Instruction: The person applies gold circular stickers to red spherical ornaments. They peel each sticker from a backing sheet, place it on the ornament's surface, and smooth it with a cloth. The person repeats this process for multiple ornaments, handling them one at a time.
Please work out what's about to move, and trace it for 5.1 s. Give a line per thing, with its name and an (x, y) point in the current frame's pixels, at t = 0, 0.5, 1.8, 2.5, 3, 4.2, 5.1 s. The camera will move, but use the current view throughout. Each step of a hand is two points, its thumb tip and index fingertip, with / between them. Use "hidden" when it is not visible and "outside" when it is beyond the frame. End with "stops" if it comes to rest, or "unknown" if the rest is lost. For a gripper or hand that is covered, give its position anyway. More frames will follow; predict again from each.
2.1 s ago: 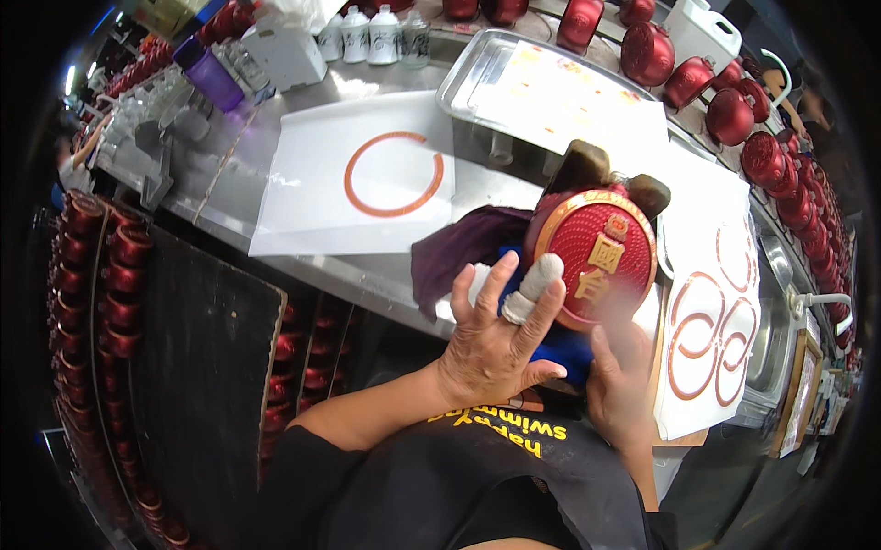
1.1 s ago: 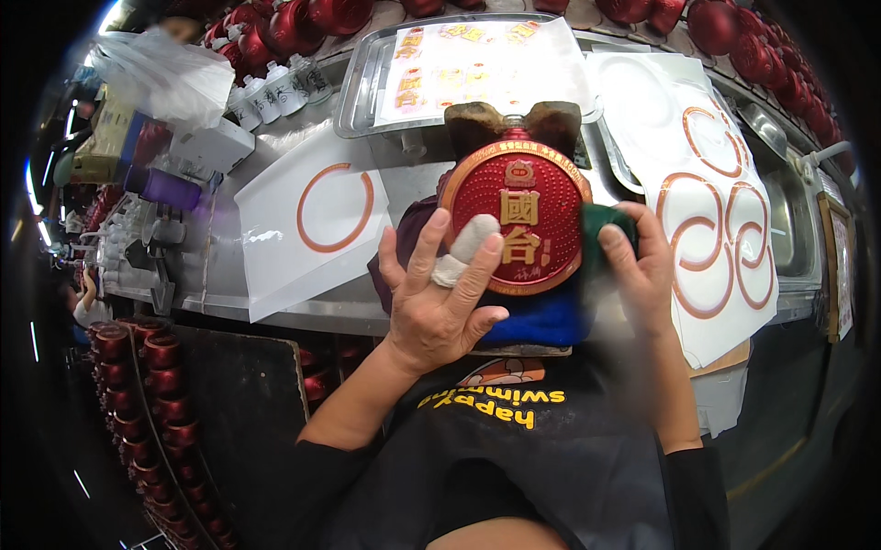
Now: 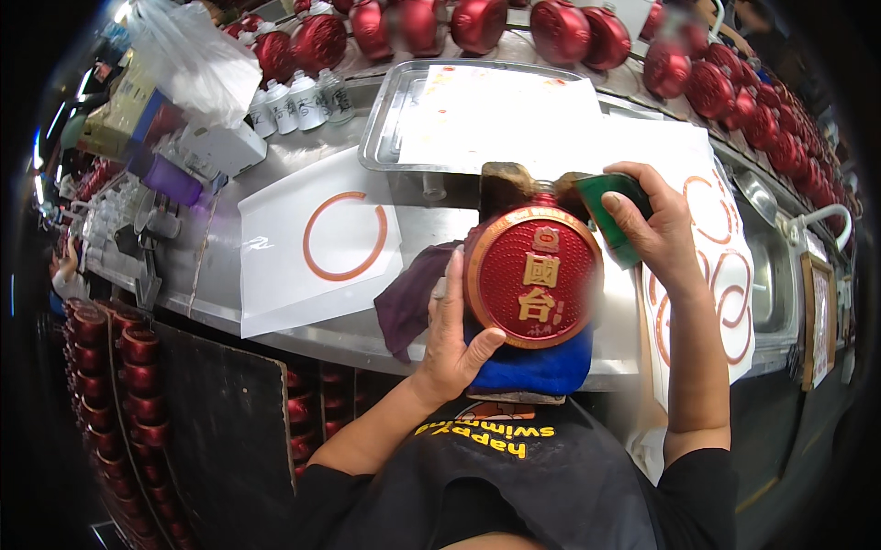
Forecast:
green plastic scraper: (611, 212) hidden (641, 302) (605, 309) stops
purple cloth: (410, 296) (410, 296) (447, 269) (534, 230) (552, 243) (544, 261) (476, 275)
left hand: (502, 336)/(453, 256) (475, 322)/(459, 251) (434, 298)/(433, 271) (513, 274)/(534, 254) (539, 317)/(561, 300) (532, 331)/(554, 312) (468, 305)/(478, 281)
right hand: (604, 195)/(605, 175) (558, 337)/(544, 328) (640, 300)/(650, 276) (601, 305)/(612, 279) (603, 297)/(611, 276) (598, 304)/(609, 281) (603, 296)/(608, 275)

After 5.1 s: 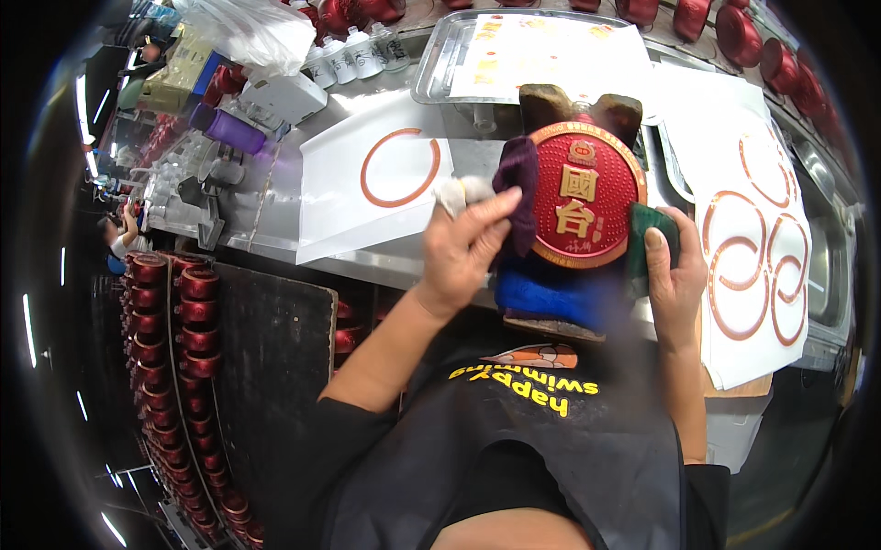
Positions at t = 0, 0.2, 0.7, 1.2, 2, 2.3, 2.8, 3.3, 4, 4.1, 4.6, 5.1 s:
red round bottle with gold ring and lettering: (578, 192) (578, 192) (578, 192) (578, 192) (583, 209) (388, 276) (221, 406) (199, 385) (200, 390) (200, 390) (200, 390) hidden
green plastic scraper: (651, 239) (654, 243) (690, 270) (686, 264) (710, 268) (705, 220) (504, 203) (462, 209) (501, 176) (517, 178) (572, 166) hidden
purple cloth: (516, 190) (549, 225) (647, 163) (529, 142) (453, 249) stops
left hand: (509, 223)/(519, 198) (548, 279)/(569, 263) (636, 215)/(637, 204) (519, 157)/(522, 135) (589, 207)/(558, 163) (384, 264)/(389, 202) (218, 404)/(216, 418) (205, 375)/(198, 398) (218, 348)/(202, 377) (221, 346)/(206, 375) (215, 353)/(198, 377) (190, 361)/(177, 363)
right hand: (650, 229)/(657, 211) (656, 232)/(659, 216) (694, 263)/(699, 241) (690, 250)/(694, 232) (730, 251)/(733, 225) (708, 198)/(705, 174) (476, 174)/(505, 176) (433, 171)/(463, 192) (486, 163)/(496, 146) (499, 159)/(504, 140) (567, 142)/(568, 123) outside

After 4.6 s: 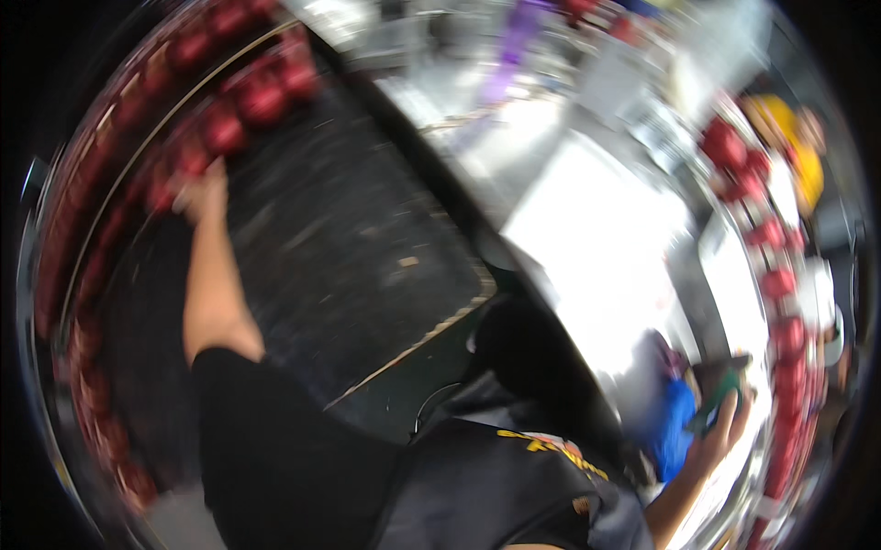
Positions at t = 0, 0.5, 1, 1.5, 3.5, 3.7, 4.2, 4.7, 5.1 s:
red round embossed bottle: hidden (776, 311) (776, 338) (787, 407) (710, 414) (711, 414) (718, 416) stops
purple cloth: (663, 360) (663, 360) (655, 361) (690, 376) stops
gold Chinese character sticker: hidden hidden hidden hidden (759, 410) (763, 423) (714, 422) stops
left hand: (218, 161)/(173, 166) (211, 160)/(186, 140) (623, 382)/(638, 368) (766, 382)/(778, 328) (721, 399)/(713, 366) (722, 398)/(715, 368) (696, 434)/(729, 365) stops
right hand: (734, 392)/(736, 379) (791, 275)/(795, 276) (796, 291)/(797, 295) (826, 414)/(825, 395) (763, 411)/(764, 414) (768, 430)/(771, 434) (724, 410)/(733, 412) stops

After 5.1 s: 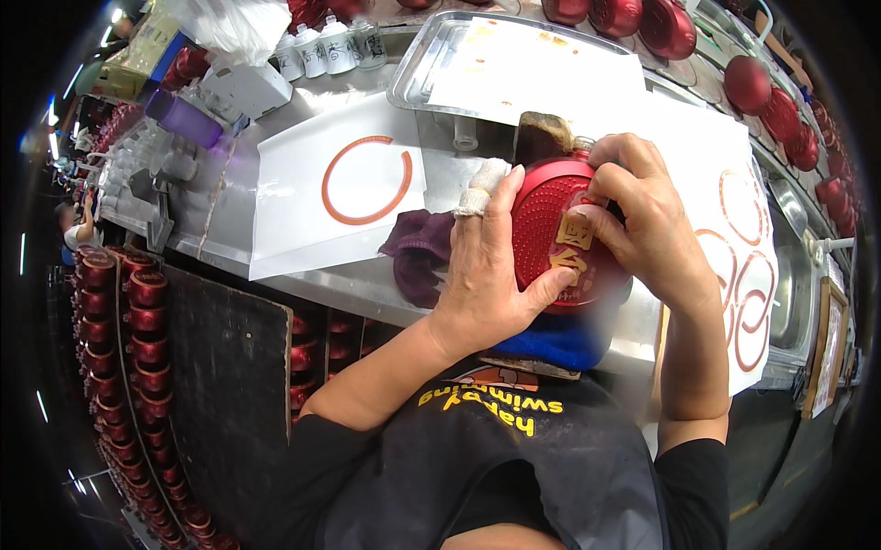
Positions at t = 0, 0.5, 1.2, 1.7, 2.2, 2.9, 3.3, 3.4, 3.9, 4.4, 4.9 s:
green plastic scraper: hidden hidden hidden hidden hidden (565, 304) (653, 279) (637, 251) (569, 308) (569, 333) hidden
left hand: (566, 276)/(513, 169) (565, 221)/(521, 162) (577, 206)/(534, 156) (566, 181)/(537, 156) (564, 181)/(536, 151) (531, 311)/(535, 237) (550, 324)/(579, 290) (551, 328)/(581, 298) (515, 320)/(523, 283) (543, 287)/(544, 221) (503, 313)/(515, 287)
right hand: (585, 210)/(607, 199) (619, 203)/(635, 168) (596, 217)/(616, 179) (591, 211)/(617, 181) (598, 208)/(617, 180) (587, 326)/(587, 317) (640, 285)/(652, 275) (628, 257)/(641, 245) (589, 323)/(593, 317) (598, 340)/(603, 325) (681, 151)/(658, 130)

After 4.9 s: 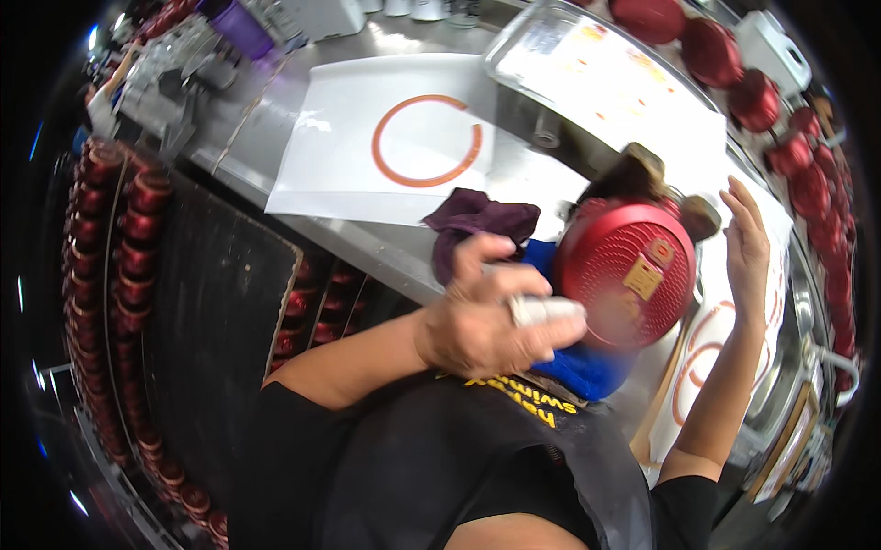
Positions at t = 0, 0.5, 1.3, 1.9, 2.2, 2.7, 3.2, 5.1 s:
orange-gold ring sticker: (427, 140) (427, 140) (429, 143) (383, 141) (166, 197) (186, 263) (198, 282) (370, 218)
white backing sheet: (385, 140) (385, 140) (385, 140) (385, 140) (406, 136) (426, 129) (411, 128) (774, 453)
left hand: (543, 329)/(566, 309) (395, 104)/(364, 76) (418, 135)/(409, 113) (354, 73)/(363, 76) (179, 164)/(187, 157) (203, 204)/(211, 207) (214, 220)/(226, 224) (244, 120)/(280, 99)
right hand: (736, 224)/(723, 196) (734, 215)/(722, 192) (754, 229)/(744, 205) (544, 16)/(509, 7) (448, 50)/(444, 41) (473, 67)/(471, 57) (442, 43)/(418, 33) (771, 519)/(779, 506)

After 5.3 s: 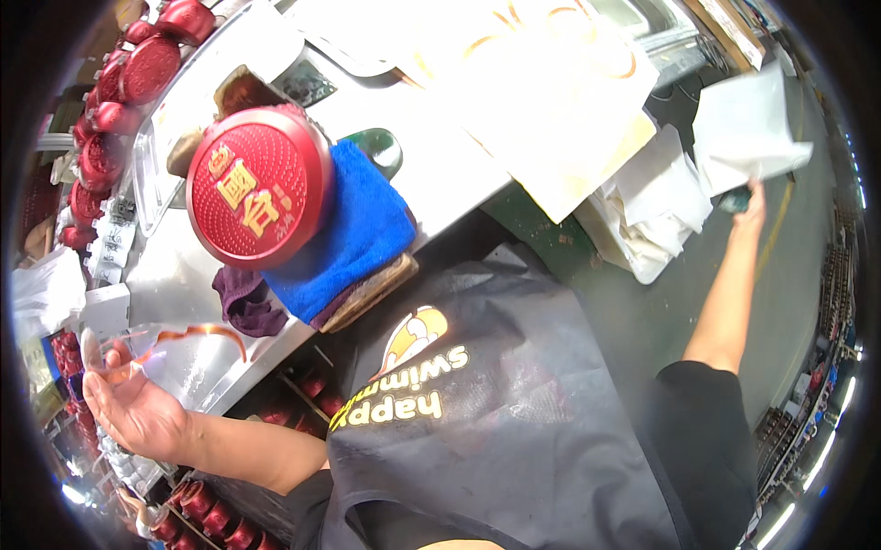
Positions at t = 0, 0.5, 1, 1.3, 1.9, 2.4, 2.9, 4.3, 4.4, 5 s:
green plastic scraper: (735, 201) (687, 81) (570, 11) outside hidden hidden hidden (452, 45) (456, 41) hidden
orange-gold ring sticker: (176, 337) (141, 129) (186, 0) outside (615, 34) outside outside (335, 5) (333, 11) outside
right hand: (748, 172)/(742, 167) (698, 43)/(679, 28) (200, 26)/(211, 7) outside (609, 10)/(614, 17) outside outside (364, 4)/(352, 38) (370, 13)/(358, 37) outside

